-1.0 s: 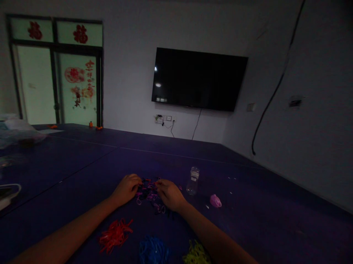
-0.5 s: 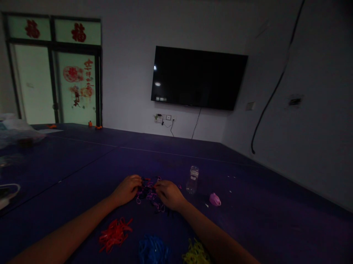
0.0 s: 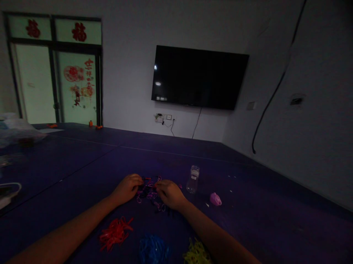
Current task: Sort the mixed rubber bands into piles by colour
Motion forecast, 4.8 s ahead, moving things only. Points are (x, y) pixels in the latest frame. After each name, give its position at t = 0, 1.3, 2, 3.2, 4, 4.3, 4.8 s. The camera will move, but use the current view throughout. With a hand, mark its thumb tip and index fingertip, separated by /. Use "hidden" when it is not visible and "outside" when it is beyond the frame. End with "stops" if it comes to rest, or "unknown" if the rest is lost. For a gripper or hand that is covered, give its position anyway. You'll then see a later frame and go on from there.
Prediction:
left hand: (137, 186)/(146, 187) (143, 182)/(144, 183) (144, 190)/(150, 193) (142, 186)/(148, 189) (140, 184)/(145, 186) (143, 183)/(146, 186) (144, 185)/(146, 188)

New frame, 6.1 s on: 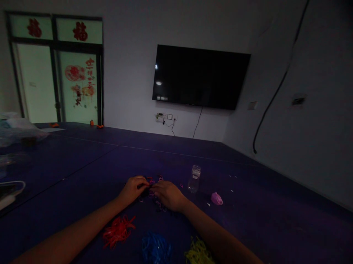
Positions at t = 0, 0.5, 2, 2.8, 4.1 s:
red rubber band: (149, 183) (149, 183) (146, 188) (122, 217) hidden
left hand: (147, 186)/(150, 188) (147, 186)/(150, 188) (147, 187)/(147, 187) (125, 210)/(130, 209) (150, 190)/(156, 186)
right hand: (155, 196)/(148, 192) (154, 197)/(148, 194) (156, 192)/(150, 187) (171, 183)/(163, 180) (167, 185)/(158, 183)

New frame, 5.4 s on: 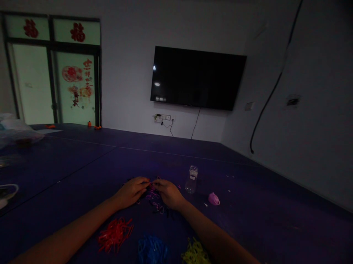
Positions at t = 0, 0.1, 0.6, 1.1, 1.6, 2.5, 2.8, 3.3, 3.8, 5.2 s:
left hand: (145, 190)/(152, 186) (144, 190)/(151, 187) (142, 186)/(145, 189) (144, 186)/(146, 188) (145, 189)/(146, 192) (145, 189)/(148, 191) (144, 190)/(150, 189) (146, 192)/(147, 192) stops
right hand: (159, 190)/(148, 188) (160, 191)/(150, 189) (159, 195)/(150, 195) (160, 195)/(149, 195) (160, 191)/(150, 186) (160, 194)/(152, 194) (159, 194)/(149, 191) (156, 196)/(146, 192) stops

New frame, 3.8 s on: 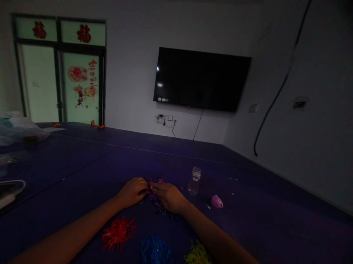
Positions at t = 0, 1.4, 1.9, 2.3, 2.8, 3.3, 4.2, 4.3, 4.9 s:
left hand: (149, 193)/(148, 194) (149, 190)/(148, 193) (147, 188)/(148, 192) (148, 190)/(150, 192) (151, 187)/(150, 192) (151, 190)/(147, 194) (147, 180)/(151, 175) (147, 183)/(151, 173) (147, 189)/(151, 187)
right hand: (159, 196)/(149, 190) (158, 197)/(149, 190) (158, 197)/(149, 188) (158, 196)/(150, 189) (157, 196)/(150, 189) (158, 195)/(149, 187) (162, 188)/(157, 181) (164, 187)/(159, 182) (167, 190)/(159, 188)

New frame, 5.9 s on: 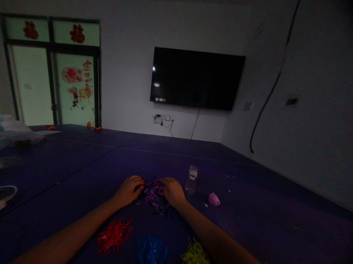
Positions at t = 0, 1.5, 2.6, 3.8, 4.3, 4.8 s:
red rubber band: hidden hidden (142, 183) (146, 186) stops
right hand: (166, 187)/(159, 182) (164, 189)/(155, 185) (162, 190)/(153, 186) (157, 195)/(147, 190) (157, 196)/(143, 195) (157, 196)/(143, 192)

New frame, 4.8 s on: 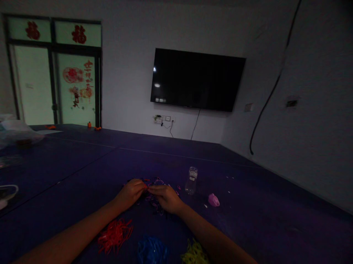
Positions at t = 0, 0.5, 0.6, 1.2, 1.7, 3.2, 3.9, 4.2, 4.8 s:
red rubber band: (147, 188) (148, 190) (148, 190) (140, 184) (120, 218) hidden hidden hidden hidden
left hand: (145, 189)/(148, 191) (147, 194)/(148, 196) (147, 194)/(148, 196) (138, 185)/(139, 191) (123, 212)/(118, 227) (144, 180)/(147, 182) (109, 228)/(112, 229) (127, 183)/(128, 187) (131, 179)/(133, 183)
right hand: (157, 197)/(144, 193) (157, 199)/(142, 199) (157, 200)/(142, 199) (165, 188)/(155, 187) (164, 186)/(155, 186) (167, 184)/(158, 181) stops

